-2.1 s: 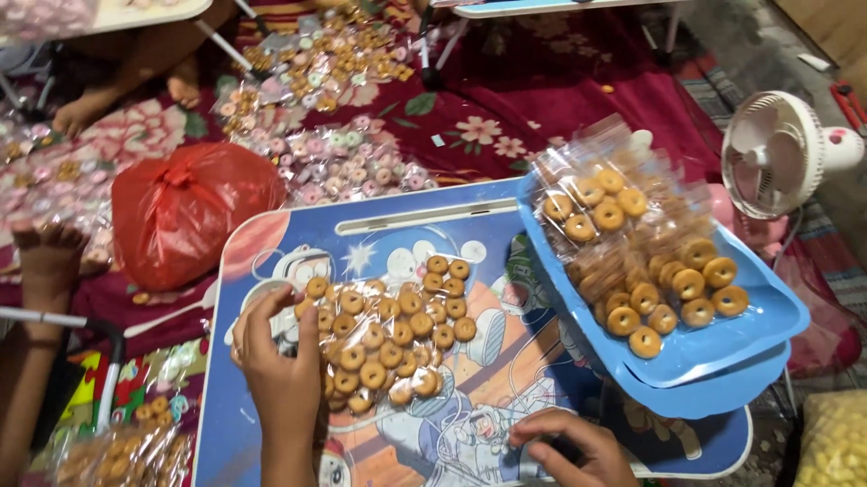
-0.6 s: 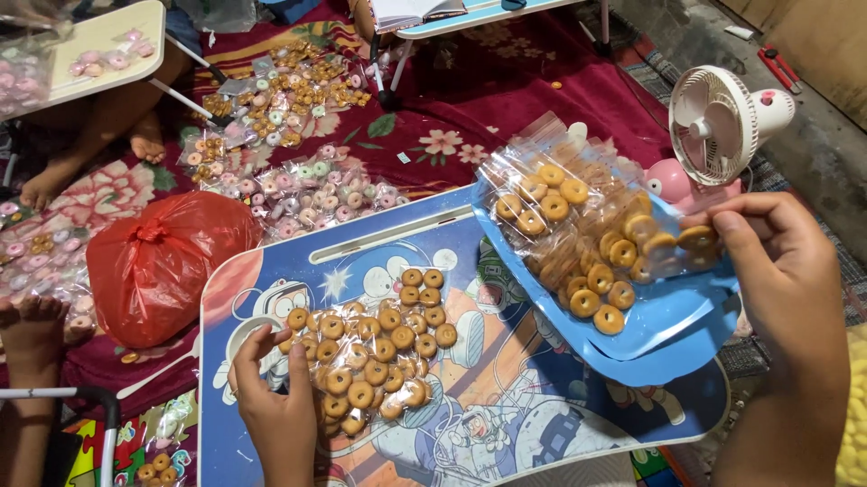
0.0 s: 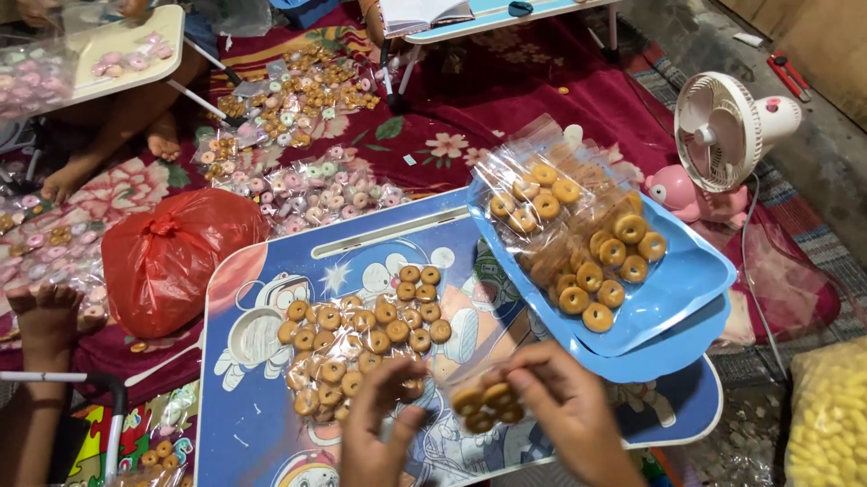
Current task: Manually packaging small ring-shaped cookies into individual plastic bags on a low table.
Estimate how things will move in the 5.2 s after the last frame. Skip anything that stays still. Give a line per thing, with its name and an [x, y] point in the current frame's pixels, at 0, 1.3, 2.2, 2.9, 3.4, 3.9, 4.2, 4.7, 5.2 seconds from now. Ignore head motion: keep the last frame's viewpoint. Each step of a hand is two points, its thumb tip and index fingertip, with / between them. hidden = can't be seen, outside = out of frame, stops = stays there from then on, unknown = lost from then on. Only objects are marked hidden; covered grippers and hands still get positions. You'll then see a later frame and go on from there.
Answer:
small clear bag of ring cookies: [488, 402] [464, 420] [465, 417] [455, 422] [456, 422] [461, 421] [459, 415] [459, 416] [450, 420]
left hand: [419, 404]/[411, 362] [451, 417]/[452, 414] [451, 412]/[447, 414] [444, 417]/[439, 419] [444, 418]/[442, 413] [447, 415]/[444, 412] [442, 410]/[443, 412] [440, 412]/[442, 412] [468, 432]/[444, 385]
right hand: [514, 379]/[502, 376] [450, 391]/[456, 419] [439, 414]/[446, 414] [433, 413]/[451, 418] [435, 418]/[448, 414] [438, 412]/[451, 417] [435, 397]/[455, 411] [444, 381]/[452, 395] [437, 386]/[440, 400]

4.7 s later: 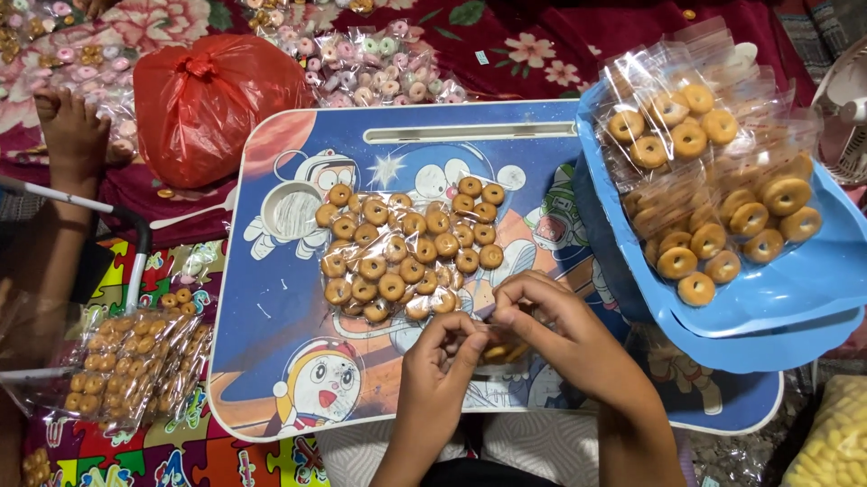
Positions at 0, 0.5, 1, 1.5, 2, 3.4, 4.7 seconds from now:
small clear bag of ring cookies: [501, 348] [490, 349] [484, 354] [502, 374] [498, 378] [490, 373] [433, 338]
left hand: [480, 338]/[481, 338] [507, 365]/[488, 311] [505, 371]/[501, 333] [497, 379]/[508, 333] [506, 390]/[506, 334] [502, 380]/[508, 352] [440, 343]/[446, 321]
right hand: [500, 309]/[501, 325] [490, 312]/[487, 327] [491, 325]/[487, 334] [500, 326]/[496, 334] [503, 331]/[498, 338] [507, 335]/[503, 348] [604, 361]/[599, 354]

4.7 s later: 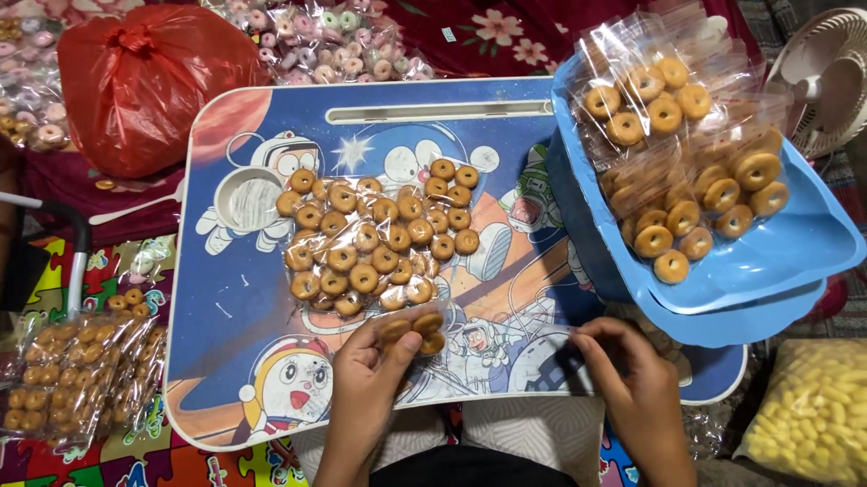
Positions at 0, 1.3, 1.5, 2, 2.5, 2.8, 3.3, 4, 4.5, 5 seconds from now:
small clear bag of ring cookies: [412, 331] [470, 340] [474, 335] [477, 333] [476, 335] [474, 334] [477, 337] [480, 340] [491, 362] [494, 351]
left hand: [419, 336]/[424, 313] [465, 352]/[467, 323] [443, 334]/[450, 320] [446, 331]/[450, 324] [441, 331]/[422, 332] [441, 337]/[449, 324] [453, 349]/[454, 324] [452, 347]/[448, 336] [461, 350]/[465, 352] [465, 350]/[467, 332]
right hand: [584, 344]/[578, 337] [507, 333]/[501, 321] [508, 331]/[500, 319] [510, 331]/[505, 319] [512, 329]/[533, 321] [514, 333]/[506, 323] [504, 346]/[498, 323] [511, 348]/[504, 331] [526, 341]/[519, 348] [504, 354]/[505, 335]

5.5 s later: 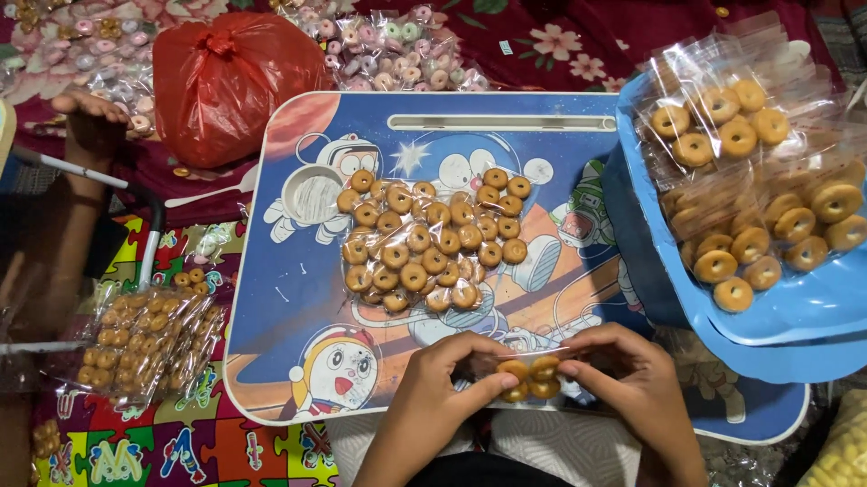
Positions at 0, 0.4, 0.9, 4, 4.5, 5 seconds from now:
small clear bag of ring cookies: [530, 376] [451, 256] [400, 232] stops
left hand: [514, 377]/[514, 360] [431, 261]/[415, 210] [440, 277]/[426, 225] [383, 259]/[384, 225] [375, 261]/[345, 211] [380, 259]/[349, 208]
right hand: [563, 368]/[565, 350] [602, 374]/[595, 347] [578, 381]/[565, 359] unknown

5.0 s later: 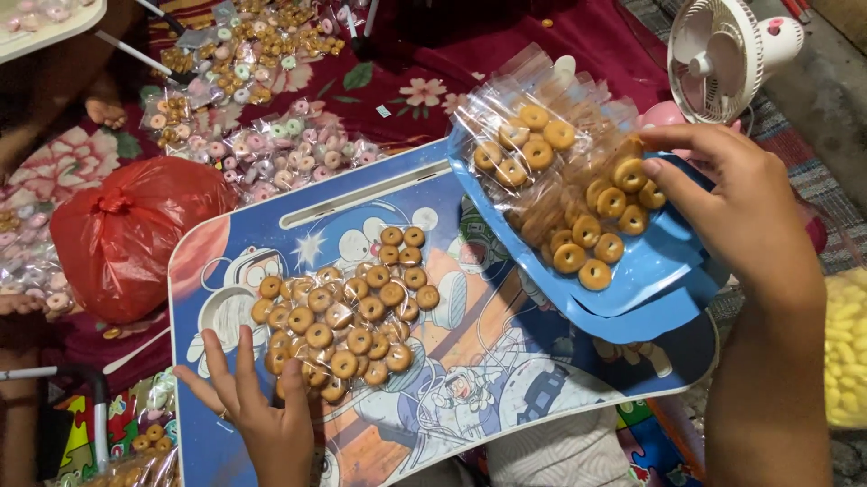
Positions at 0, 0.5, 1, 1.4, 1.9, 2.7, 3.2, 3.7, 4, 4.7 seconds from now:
small clear bag of ring cookies: [627, 193] [634, 200] [629, 205] [624, 214] [622, 220] [459, 393] [467, 390] [469, 401] stops
left hand: [291, 361]/[247, 327] [285, 357]/[246, 329] [287, 360]/[248, 330] [293, 360]/[252, 330] [293, 361]/[254, 330] [452, 407]/[443, 380] [446, 396]/[455, 382] [437, 394]/[438, 390] [434, 394]/[428, 394] [438, 393]/[430, 396]
right hand: [646, 163]/[641, 136] [646, 177]/[656, 157] [641, 197]/[644, 179] [623, 210]/[643, 200] [627, 226]/[656, 228] [473, 390]/[489, 380] [486, 381]/[483, 372] [494, 349]/[479, 347] [425, 354]/[427, 369] [427, 396]/[438, 398]

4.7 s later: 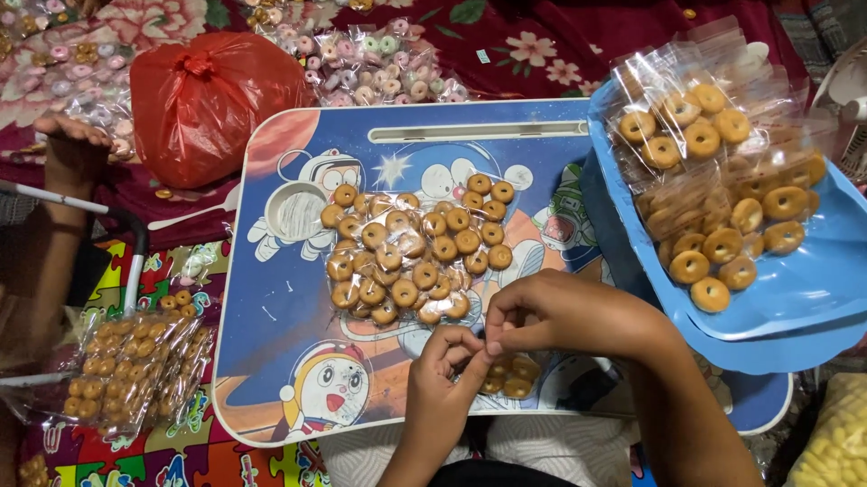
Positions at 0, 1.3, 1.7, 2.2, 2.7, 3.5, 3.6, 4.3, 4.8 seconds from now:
small clear bag of ring cookies: [508, 372] [499, 358] [490, 343] [490, 350] [489, 346] [497, 352] stops
left hand: [492, 351]/[480, 351] [474, 342]/[473, 342] [464, 340]/[461, 343] [461, 340]/[456, 340] [463, 341]/[459, 343] [469, 344]/[468, 340] [479, 352]/[470, 337] [498, 360]/[476, 317] [473, 349]/[480, 337]
right hand: [487, 350]/[495, 356] [508, 299]/[506, 311] [556, 286]/[550, 296] [608, 350]/[597, 350] [633, 375]/[606, 337] [526, 343]/[523, 339] [531, 343]/[525, 339] [522, 347]/[518, 344] [531, 348]/[526, 343]

